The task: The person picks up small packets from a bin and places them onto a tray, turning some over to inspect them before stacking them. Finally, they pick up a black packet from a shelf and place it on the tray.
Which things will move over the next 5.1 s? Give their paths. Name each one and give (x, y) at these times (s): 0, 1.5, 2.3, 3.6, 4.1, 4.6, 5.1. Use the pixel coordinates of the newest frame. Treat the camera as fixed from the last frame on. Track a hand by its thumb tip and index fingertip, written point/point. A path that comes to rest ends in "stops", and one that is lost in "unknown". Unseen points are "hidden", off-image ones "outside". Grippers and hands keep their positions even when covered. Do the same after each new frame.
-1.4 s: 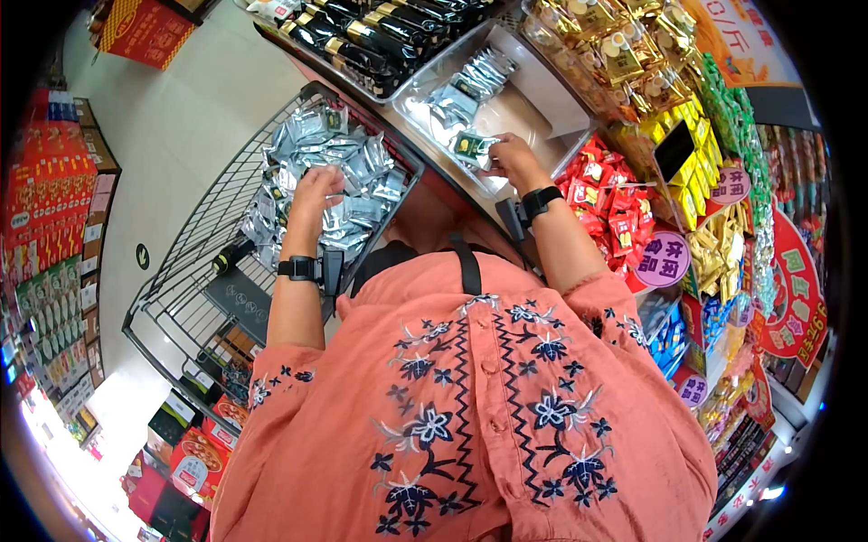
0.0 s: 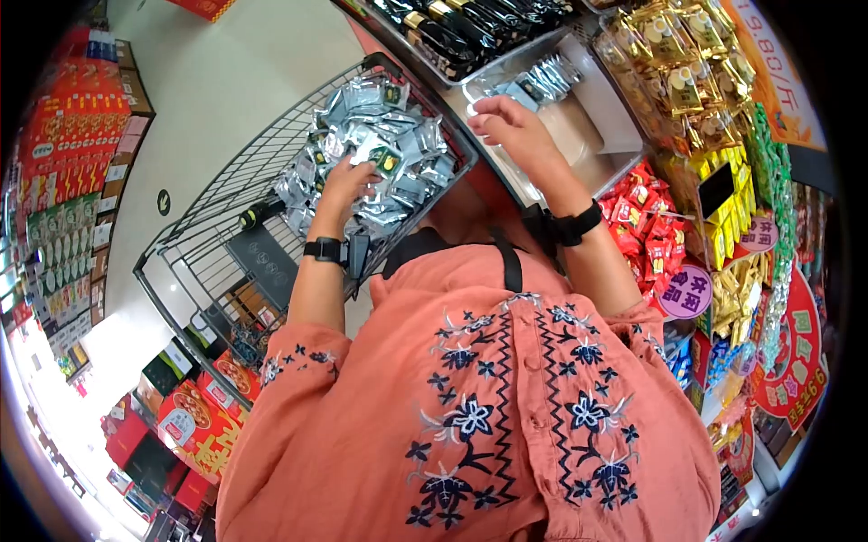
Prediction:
silver packet with green label: (381, 159) (469, 128) (538, 152) (528, 142) (522, 151) stops
silver packet with green label: hidden hidden hidden hidden hidden (394, 146) (418, 139)
left hand: (371, 164)/(370, 159) (456, 142)/(455, 136) (529, 149)/(518, 136) (411, 146)/(403, 141) (411, 151)/(399, 148) (422, 161)/(409, 143) (406, 145)/(408, 142)
right hand: (481, 118)/(474, 110) (496, 118)/(495, 124) (569, 136)/(555, 120) (548, 143)/(542, 137) (543, 148)/(541, 146) (559, 128)/(555, 124) (511, 121)/(500, 114)

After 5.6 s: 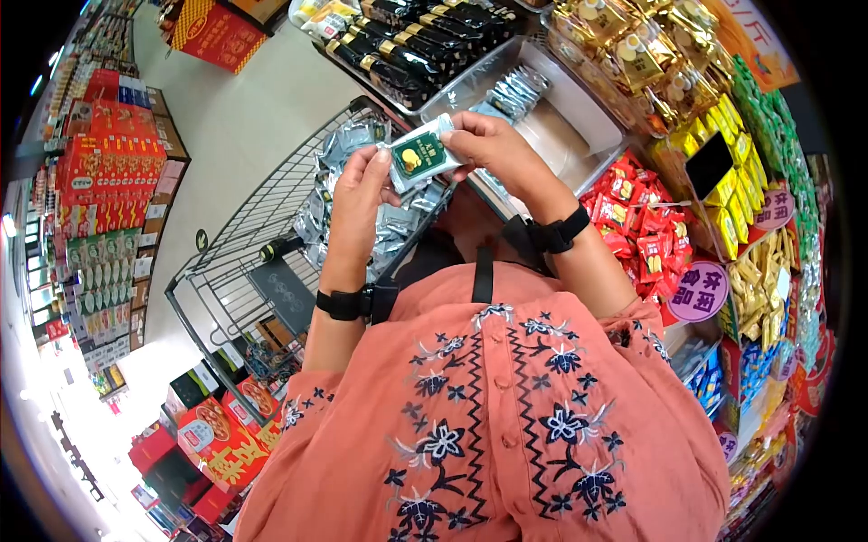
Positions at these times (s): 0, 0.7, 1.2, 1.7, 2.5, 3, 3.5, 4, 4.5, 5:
silver packet with green label: (422, 154) (437, 158) (445, 149) (463, 136) (494, 165) (496, 169) stops
silver packet with green label: hidden hidden hidden hidden hidden hidden (408, 182) (418, 172) (441, 171) (448, 161)
left hand: (381, 153)/(394, 155) (392, 154)/(400, 161) (428, 166)/(431, 167) (449, 149)/(450, 150) (395, 172)/(396, 177) (427, 171)/(401, 168) (411, 181)/(400, 178) (399, 175)/(399, 165) (408, 165)/(412, 171) (418, 163)/(426, 171)
right hand: (445, 135)/(437, 142) (467, 135)/(472, 151) (479, 127)/(485, 144) (492, 126)/(485, 121) (505, 164)/(505, 165) (512, 154)/(512, 152) (501, 145)/(500, 142) (427, 150)/(423, 139) (460, 141)/(457, 150) (470, 135)/(468, 143)

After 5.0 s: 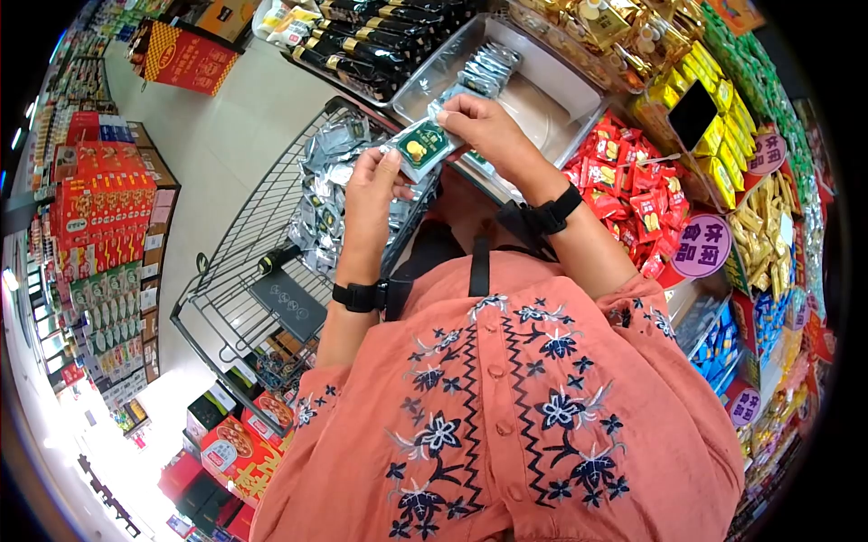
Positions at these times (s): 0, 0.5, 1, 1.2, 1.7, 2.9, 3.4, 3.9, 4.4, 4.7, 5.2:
silver packet with green label: (422, 145) (427, 138) (472, 107) (476, 135) (479, 150) stops
silver packet with green label: hidden hidden (388, 175) (388, 175) (388, 175) (394, 176) (366, 168) (409, 141) (426, 140) (434, 135) (437, 110)
left hand: (391, 150)/(401, 157) (392, 134)/(404, 143) (368, 133)/(377, 136) (363, 154)/(369, 157) (360, 179)/(364, 181) (389, 180)/(384, 193) (353, 178)/(356, 189) (384, 146)/(390, 159) (389, 132)/(398, 140) (401, 129)/(405, 132) (417, 140)/(414, 133)
right hand: (439, 114)/(438, 123) (448, 112)/(446, 118) (491, 104)/(490, 100) (495, 128)/(494, 124) (492, 145)/(493, 144) (484, 118)/(485, 116) (435, 120)/(431, 119) (437, 119)/(433, 128) (458, 121)/(456, 129) (470, 119)/(464, 121) (483, 122)/(472, 119)

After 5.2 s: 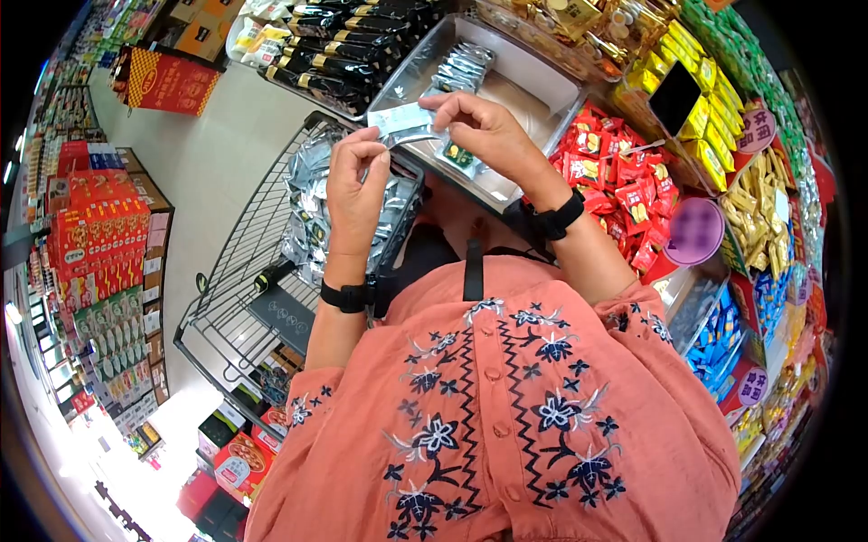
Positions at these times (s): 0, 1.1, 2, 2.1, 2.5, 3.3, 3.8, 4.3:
silver packet with green label: (404, 123) (432, 117) (455, 155) (455, 155) (455, 155) hidden hidden hidden
silver packet with green label: hidden hidden hidden hidden (396, 191) (346, 176) (374, 162) (367, 126)
left hand: (387, 156)/(383, 149) (415, 124)/(409, 108) (365, 210)/(359, 203) (378, 212)/(372, 196) (387, 207)/(398, 187) (320, 188)/(334, 196) (349, 178)/(363, 181) (371, 139)/(367, 123)
right hand: (452, 131)/(440, 129) (454, 129)/(456, 115) (472, 143)/(475, 141) (472, 136)/(474, 137) (464, 133)/(465, 134) (379, 156)/(379, 156) (404, 149)/(402, 150) (453, 122)/(446, 121)

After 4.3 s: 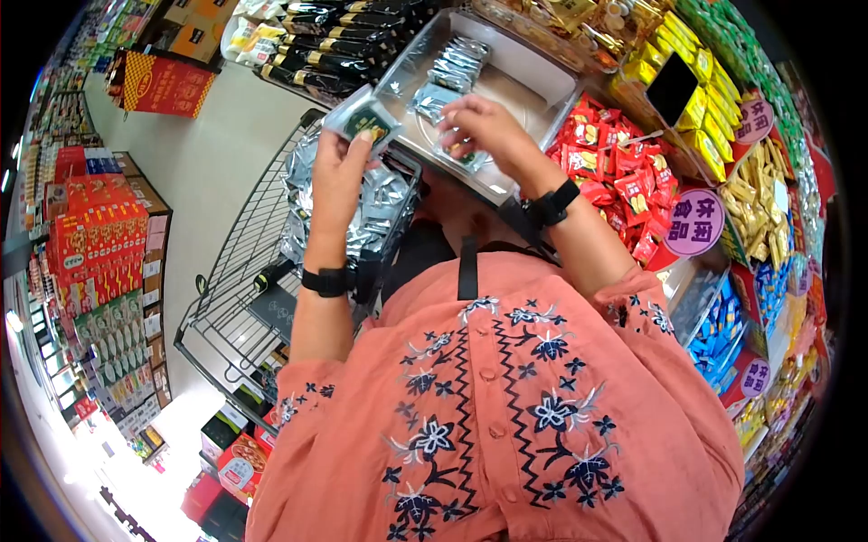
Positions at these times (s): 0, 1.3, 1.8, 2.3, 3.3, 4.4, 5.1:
silver packet with green label: (364, 121) (469, 152) (461, 150) (461, 150) (452, 144) hidden hidden
left hand: (367, 134)/(364, 118) (462, 139)/(462, 126) (439, 111)/(426, 119) (433, 102)/(433, 112) (439, 78)/(440, 85) (436, 96)/(431, 89) (421, 115)/(422, 101)
right hand: (450, 115)/(443, 114) (469, 132)/(472, 135) (457, 124)/(472, 128) (446, 114)/(474, 128) (446, 155)/(466, 125) (432, 137)/(449, 95) (434, 131)/(442, 84)

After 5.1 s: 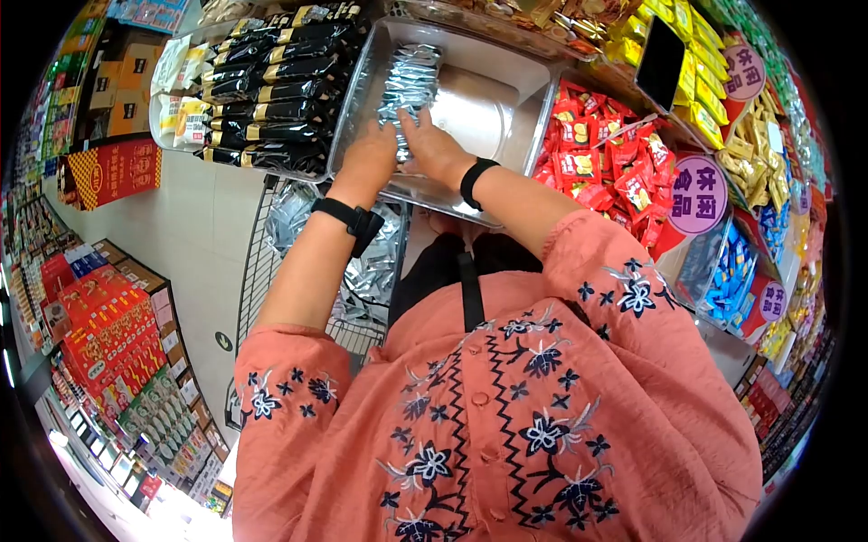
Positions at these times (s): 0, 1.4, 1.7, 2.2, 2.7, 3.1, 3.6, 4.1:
left hand: (389, 154)/(386, 138) (375, 157)/(376, 143) (402, 179)/(394, 174) (407, 175)/(395, 170) stops
right hand: (409, 167)/(402, 112) (401, 158)/(408, 162) (399, 154)/(406, 159) (411, 123)/(417, 125) (418, 108)/(422, 120) (420, 105)/(425, 105) (409, 98)/(407, 101) (428, 77)/(431, 78)

